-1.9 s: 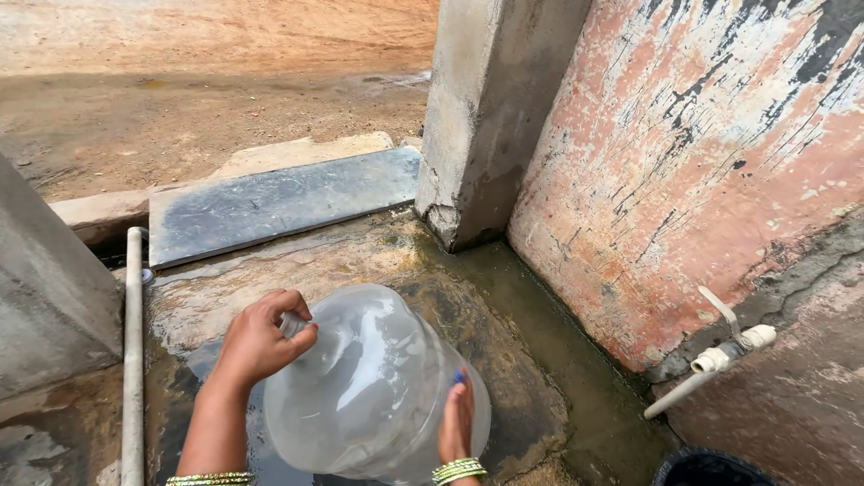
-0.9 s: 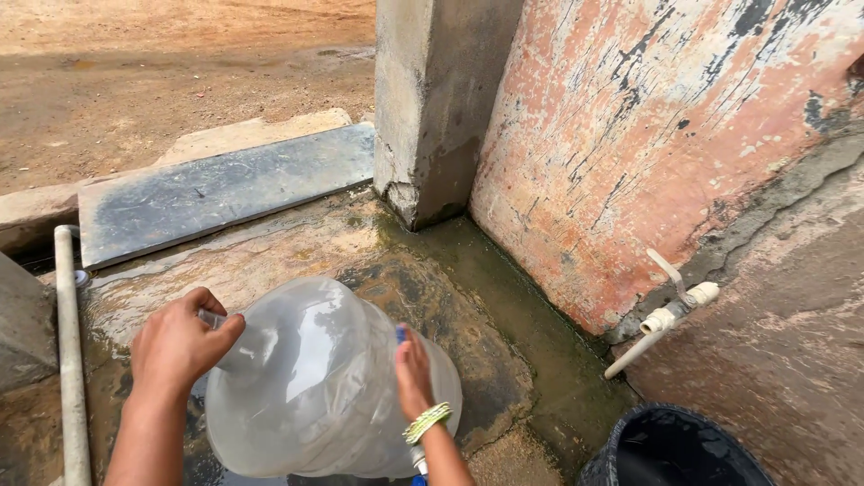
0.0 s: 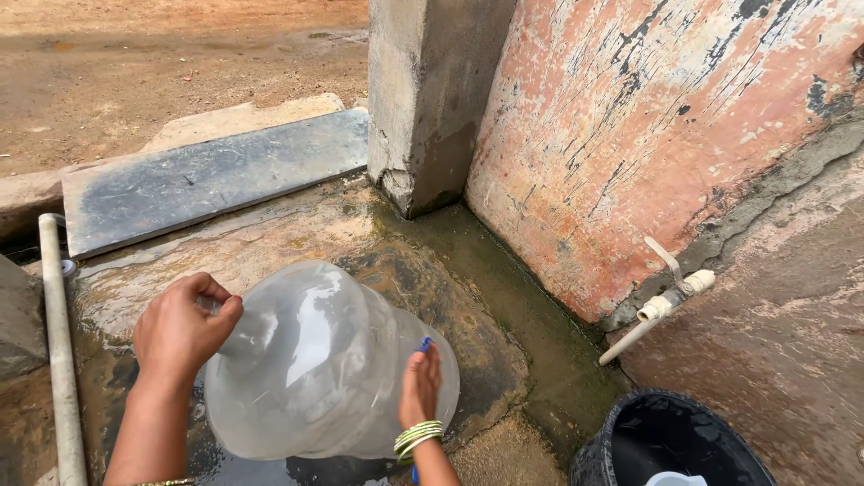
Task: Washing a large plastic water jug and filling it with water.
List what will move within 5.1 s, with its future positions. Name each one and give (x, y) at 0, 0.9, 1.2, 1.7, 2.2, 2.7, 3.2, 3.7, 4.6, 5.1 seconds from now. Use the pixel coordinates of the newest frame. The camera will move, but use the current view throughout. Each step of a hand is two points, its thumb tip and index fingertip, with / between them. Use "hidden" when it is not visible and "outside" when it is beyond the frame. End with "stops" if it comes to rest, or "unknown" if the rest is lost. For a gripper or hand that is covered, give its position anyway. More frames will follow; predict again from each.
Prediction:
large clear plastic water jug: (328, 364) (338, 368) (332, 350) (347, 358) (333, 368) (326, 369) (319, 380) (343, 368) (340, 356) (337, 361)
blue scrub pad: (425, 347) (452, 436) (435, 348) (461, 352) (382, 318) (376, 290) (313, 279) (392, 317) (425, 357) (444, 346)
left hand: (238, 307)/(225, 306) (251, 300)/(239, 300) (266, 308)/(243, 290) (280, 310)/(259, 298) (273, 309)/(255, 302) (272, 310)/(258, 307) (285, 312)/(272, 303) (278, 309)/(267, 302) (262, 305)/(252, 300) (264, 311)/(255, 304)
right hand: (414, 358)/(428, 340) (487, 389)/(443, 418) (435, 337)/(435, 334) (453, 342)/(449, 338) (366, 345)/(385, 313) (362, 315)/(389, 281) (279, 343)/(305, 284) (352, 359)/(386, 309) (409, 368)/(435, 354) (431, 333)/(436, 334)

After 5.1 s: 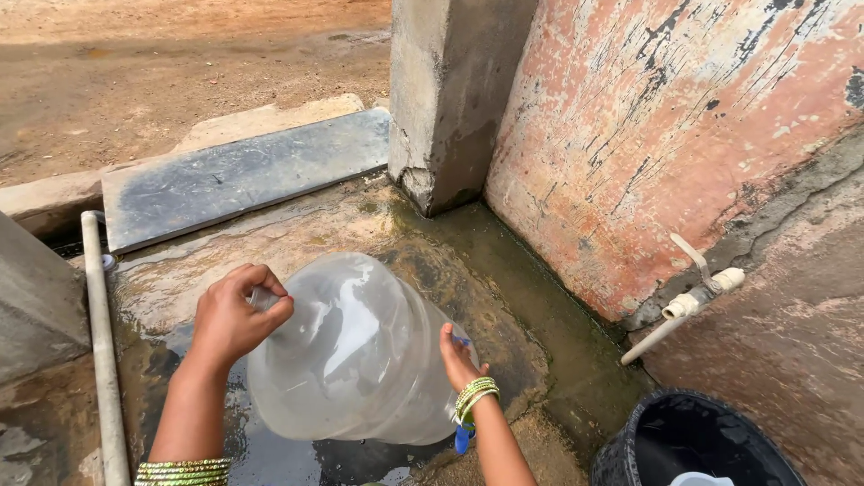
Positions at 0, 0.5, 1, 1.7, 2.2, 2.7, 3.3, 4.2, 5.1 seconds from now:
large clear plastic water jug: (356, 352) (361, 359) (356, 347) (359, 339) (359, 335) (352, 337) (353, 344) (350, 351) (367, 359)
blue scrub pad: (460, 342) (442, 334) (420, 326) (457, 357) (456, 362) (423, 350) (429, 329) (465, 396) (485, 371)
left hand: (287, 301)/(279, 295) (285, 297)/(277, 291) (283, 296)/(261, 285) (279, 292)/(258, 284) (278, 290)/(256, 285) (276, 291)/(255, 283) (273, 297)/(252, 287) (252, 299)/(231, 298) (275, 300)/(249, 297)
right hand: (448, 328)/(452, 329) (473, 388)/(464, 398) (408, 343)/(426, 326) (436, 367)/(456, 346) (427, 372)/(447, 352) (385, 388)/(423, 348) (415, 361)/(441, 329) (486, 378)/(459, 383) (480, 356)/(482, 360)

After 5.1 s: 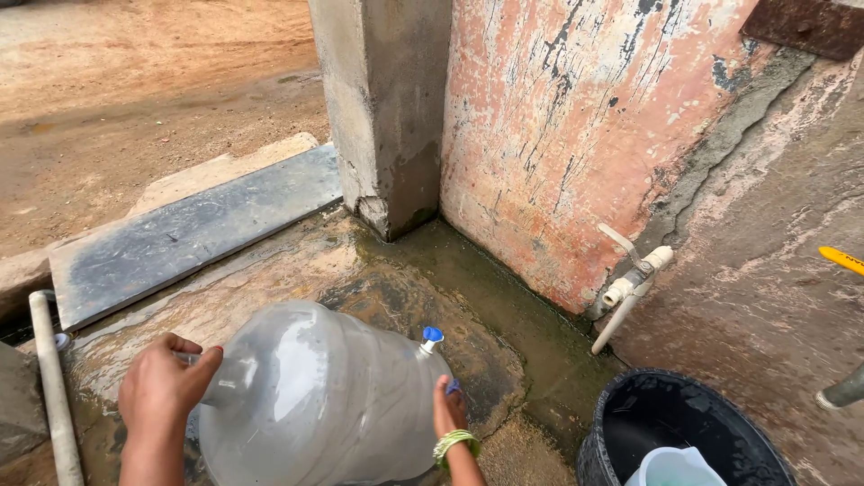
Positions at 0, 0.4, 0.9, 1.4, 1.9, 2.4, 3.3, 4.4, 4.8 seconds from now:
large clear plastic water jug: (323, 397) (313, 399) (315, 407) (310, 403) (317, 399) (312, 401) (330, 376) (321, 379) (321, 385)
blue scrub pad: (451, 387) (445, 387) (436, 385) (428, 384) (413, 360) (362, 366) (377, 351) (443, 439) (452, 378)
left hand: (217, 354)/(190, 356) (206, 355)/(182, 358) (211, 347)/(192, 352) (202, 351)/(190, 354) (193, 345)/(179, 352) (179, 347)/(169, 352) (233, 326)/(208, 327) (210, 334)/(188, 339) (221, 345)/(180, 348)
right hand: (442, 373)/(448, 377) (453, 387)/(454, 401) (466, 375)/(464, 383) (425, 374)/(426, 371) (404, 367)/(413, 353) (357, 386)/(377, 353) (380, 375)/(398, 340) (476, 413)/(451, 412) (447, 361)/(439, 361)

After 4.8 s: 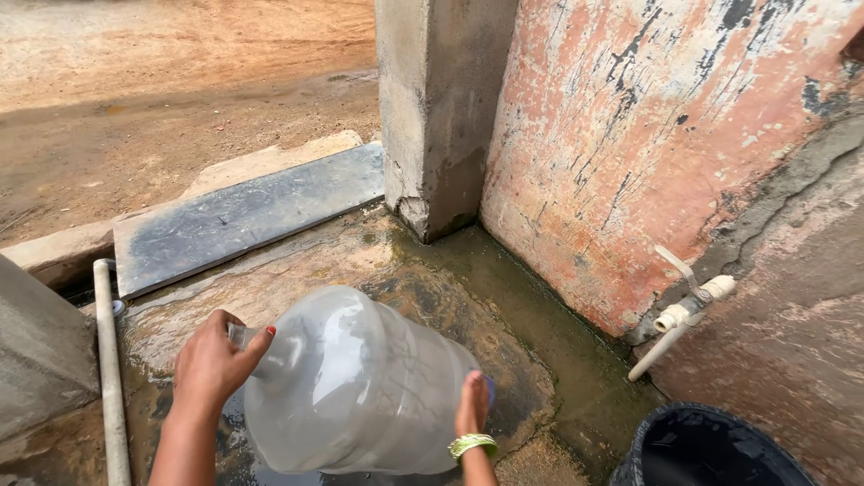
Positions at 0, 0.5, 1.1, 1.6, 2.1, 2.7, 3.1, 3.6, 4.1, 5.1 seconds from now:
blue scrub pad: (486, 390) (470, 399) (491, 389) (445, 396) (416, 398) (379, 401) (390, 386) (391, 383) (375, 375) (467, 432)
left hand: (272, 334)/(233, 332) (264, 332)/(223, 332) (291, 322)/(262, 316) (288, 317)/(260, 310) (293, 315)/(257, 316) (269, 316)/(240, 313) (281, 316)/(255, 310) (287, 319)/(266, 313) (282, 318)/(258, 313) (256, 324)/(231, 327)
right hand: (483, 372)/(473, 371) (444, 397)/(474, 383) (487, 384)/(496, 386) (420, 437)/(454, 400) (517, 414)/(485, 410) (349, 444)/(389, 390) (376, 406)/(403, 364) (369, 415)/(406, 364) (364, 417)/(398, 361) (494, 401)/(472, 414)

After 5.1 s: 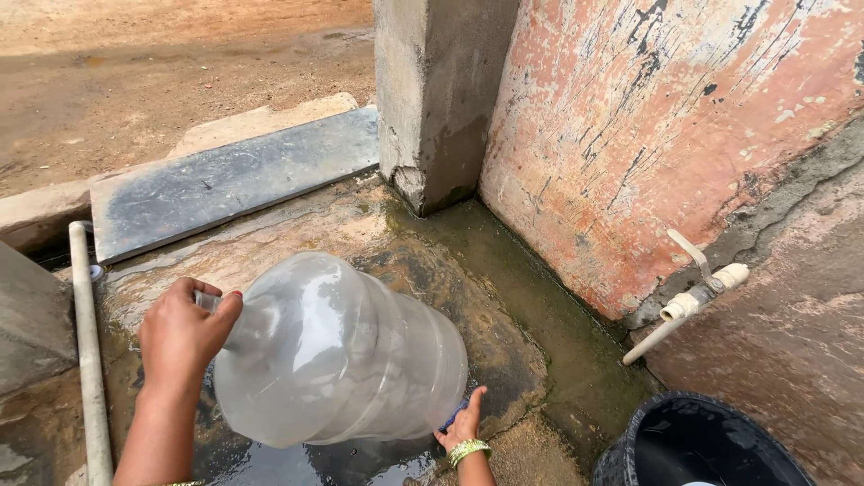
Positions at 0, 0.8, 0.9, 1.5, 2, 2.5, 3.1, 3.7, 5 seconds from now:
large clear plastic water jug: (336, 352) (344, 369) (341, 372) (352, 362) (361, 378) (380, 397) (383, 381) (345, 371) (342, 373)
blue scrub pad: (455, 413) (389, 337) (444, 360) (454, 373) (378, 292) (359, 291) (347, 349) (335, 408) (400, 360)
left hand: (236, 300)/(210, 302) (252, 291)/(221, 289) (255, 291)/(225, 286) (275, 283)/(255, 277) (319, 295)/(296, 292) (344, 315)/(325, 301) (328, 301)/(306, 295) (257, 304)/(244, 298) (250, 303)/(238, 296)
right hand: (483, 384)/(461, 395) (390, 370)/(403, 331) (438, 372)/(450, 357) (438, 383)/(462, 368) (364, 318)/(383, 282) (367, 307)/(359, 284) (280, 428)/(280, 396) (345, 418)/(342, 394) (388, 400)/(403, 357)

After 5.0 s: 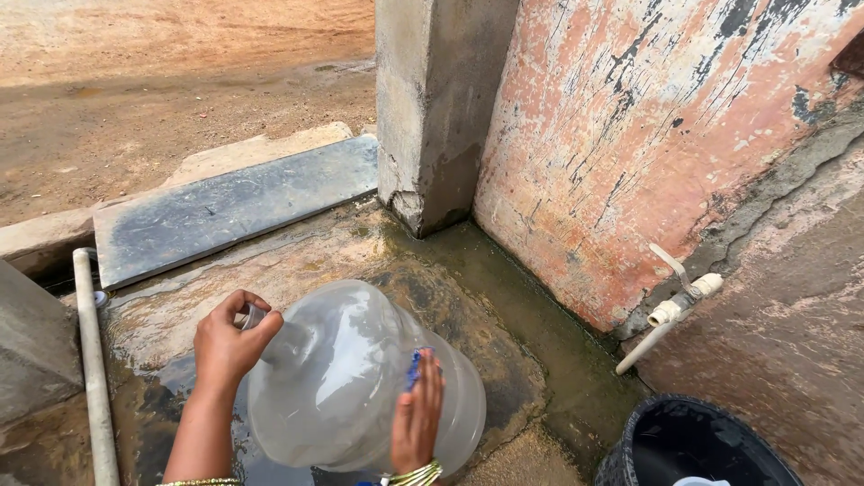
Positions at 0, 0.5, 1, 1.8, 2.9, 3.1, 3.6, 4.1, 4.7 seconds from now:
blue scrub pad: (416, 367) (495, 437) (371, 352) (488, 377) (470, 373) (463, 367) (447, 352) (493, 406) hidden
left hand: (275, 317)/(262, 310) (267, 314)/(249, 316) (268, 318)/(257, 318) (270, 321)/(262, 318) (279, 314)/(261, 311) (289, 319)/(274, 300) (267, 308)/(248, 314) (278, 303)/(272, 303) (287, 302)/(282, 303)
right hand: (407, 404)/(418, 365) (509, 428)/(480, 424) (371, 387)/(388, 338) (479, 367)/(488, 368) (459, 380)/(474, 367) (509, 391)/(490, 398) (461, 346)/(456, 342) (471, 372)/(473, 388) (471, 370)/(476, 378)

